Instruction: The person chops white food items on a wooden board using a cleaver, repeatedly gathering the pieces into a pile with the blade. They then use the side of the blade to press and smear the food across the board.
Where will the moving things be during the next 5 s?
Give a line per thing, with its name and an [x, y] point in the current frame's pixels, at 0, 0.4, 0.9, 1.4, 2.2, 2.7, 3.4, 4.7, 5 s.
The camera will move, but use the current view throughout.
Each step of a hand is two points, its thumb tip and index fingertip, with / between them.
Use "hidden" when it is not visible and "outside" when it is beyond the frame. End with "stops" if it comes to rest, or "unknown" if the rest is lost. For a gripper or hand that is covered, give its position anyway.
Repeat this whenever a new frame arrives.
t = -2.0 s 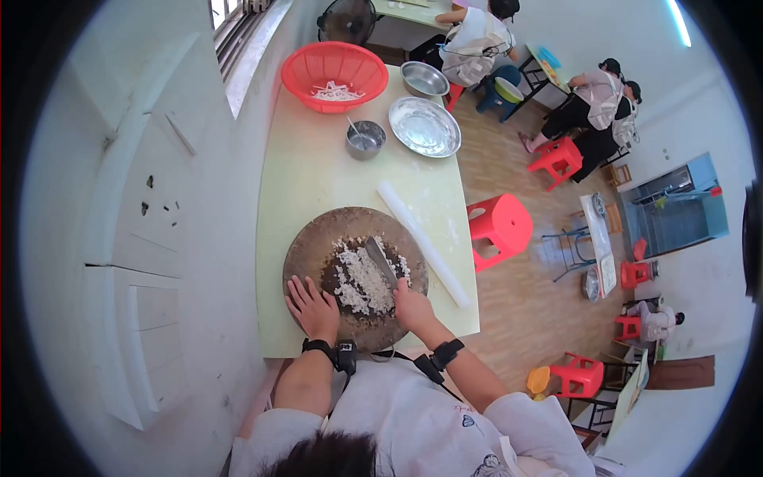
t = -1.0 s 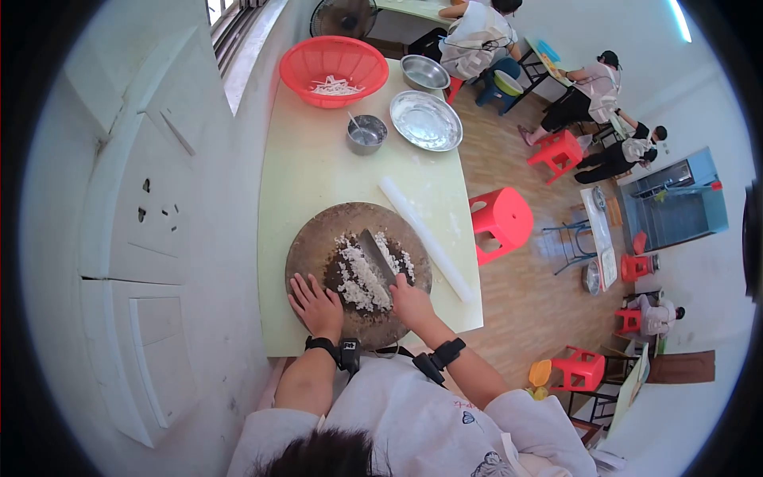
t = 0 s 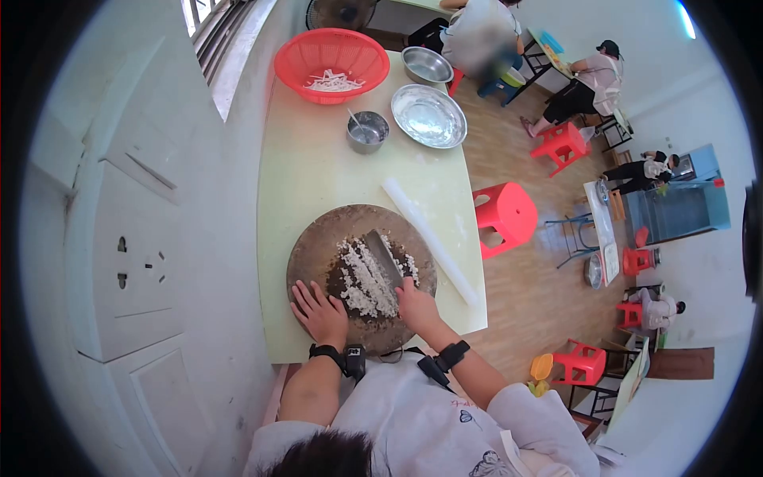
metal cleaver: [383, 256] [417, 245] [397, 248] [370, 271] [410, 269] [369, 275] [366, 260] stops
right hand: [397, 290]/[405, 286] [422, 270]/[432, 265] [406, 270]/[419, 263] [396, 295]/[397, 289] [417, 289]/[422, 289] [395, 301]/[398, 297] [391, 289]/[396, 284] [396, 276]/[400, 268] [391, 285]/[395, 281]

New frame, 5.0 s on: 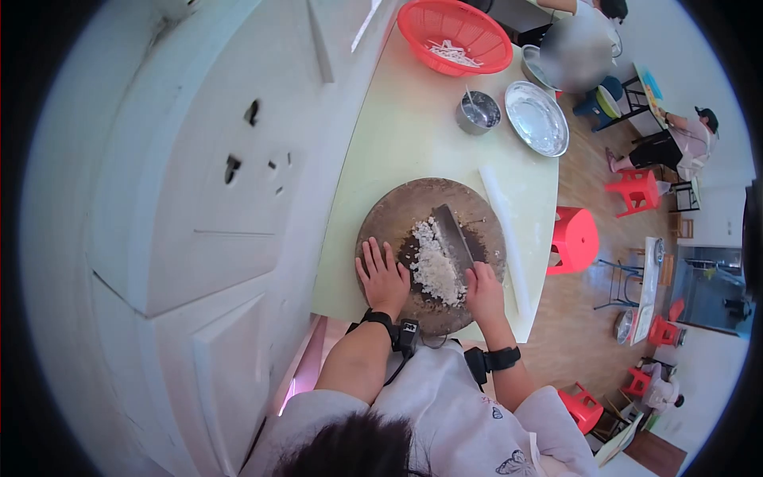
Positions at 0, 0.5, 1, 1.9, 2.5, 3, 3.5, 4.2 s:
metal cleaver: [452, 237] [438, 252] [452, 247] [454, 237] [449, 232] [446, 227] [443, 232] [439, 239]
right hand: [467, 272]/[471, 269] [458, 284]/[462, 282] [459, 282]/[463, 280] [467, 270]/[472, 270] [464, 267]/[469, 266] [461, 263]/[467, 262] unknown

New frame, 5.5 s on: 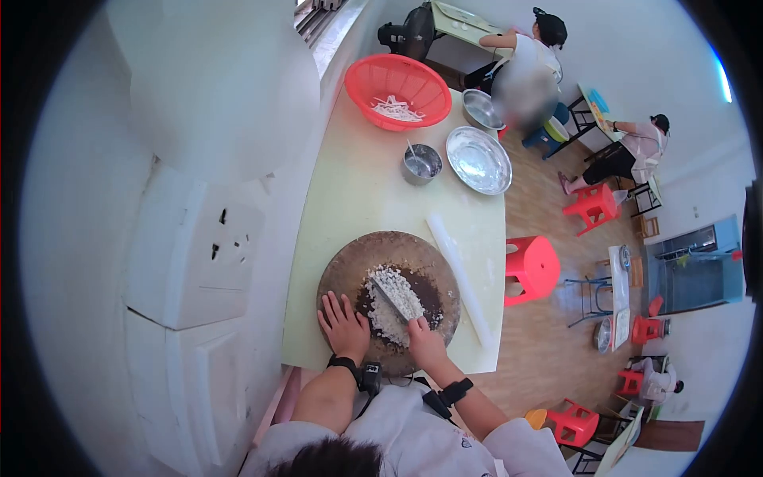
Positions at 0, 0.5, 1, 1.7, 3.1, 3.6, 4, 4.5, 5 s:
metal cleaver: [391, 299] [393, 304] [389, 304] [389, 315] [406, 293] [409, 283] [411, 285] [420, 279] [430, 282]
right hand: [411, 334]/[411, 326] [412, 331]/[416, 328] [407, 332]/[410, 330] [412, 342]/[415, 338] [420, 322]/[425, 322] [420, 315]/[426, 316] [423, 315]/[430, 315] [430, 310]/[437, 311] [440, 310]/[446, 313]

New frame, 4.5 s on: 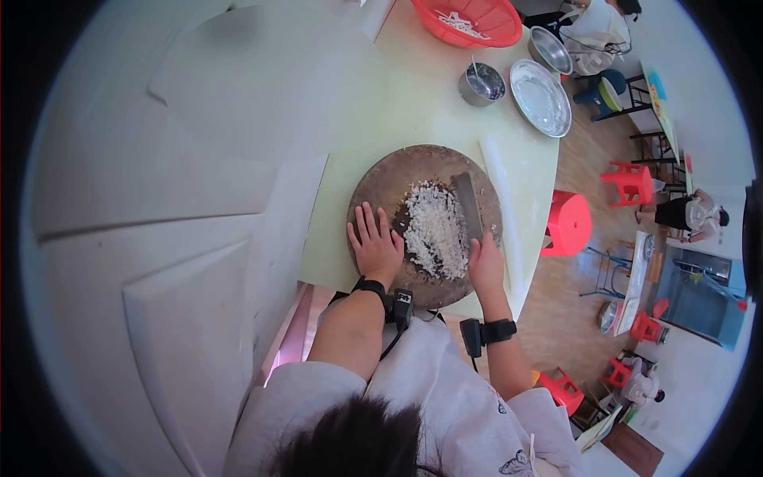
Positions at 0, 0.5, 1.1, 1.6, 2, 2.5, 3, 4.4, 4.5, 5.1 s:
metal cleaver: [467, 205] [478, 211] [468, 215] [450, 223] [455, 218] [459, 212] [454, 207] [445, 215] [461, 212] [448, 207]
right hand: [473, 242]/[479, 244] [484, 244]/[489, 249] [473, 247]/[479, 252] [463, 257]/[469, 261] [462, 254]/[468, 257] [464, 249]/[471, 252] [456, 246]/[463, 247] [456, 252]/[463, 257] [463, 251]/[469, 256] [452, 248]/[459, 251]

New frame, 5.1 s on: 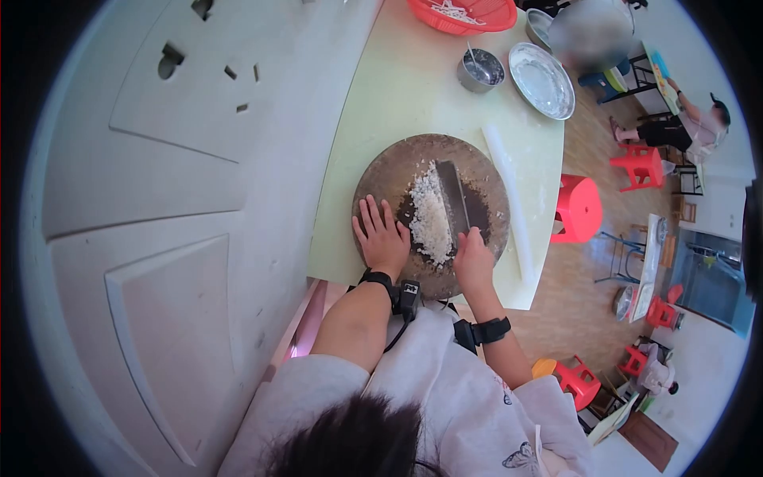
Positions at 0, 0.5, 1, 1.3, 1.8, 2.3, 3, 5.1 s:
metal cleaver: [452, 196] [439, 212] [445, 209] [442, 209] [443, 199] [455, 192] [445, 191] [454, 184]
right hand: [458, 236]/[465, 239] [457, 253]/[462, 252] [458, 247]/[466, 249] [460, 244]/[468, 246] [459, 235]/[467, 235] [469, 229]/[476, 231] [461, 226]/[469, 228] [466, 221]/[474, 223]

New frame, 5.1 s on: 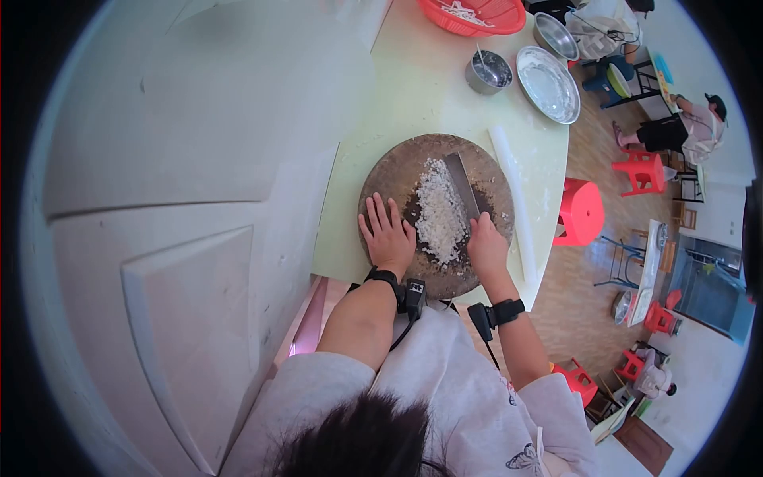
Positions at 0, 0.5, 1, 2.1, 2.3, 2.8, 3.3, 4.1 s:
metal cleaver: [461, 185] [461, 184] [462, 183] [474, 174] [479, 172] [479, 175] [479, 173] [453, 209]
right hand: [473, 222]/[480, 224] [473, 220]/[480, 223] [475, 218]/[482, 221] [481, 213]/[488, 215] [484, 211]/[491, 214] [486, 211]/[493, 213] [489, 208]/[496, 212] [469, 241]/[477, 245]

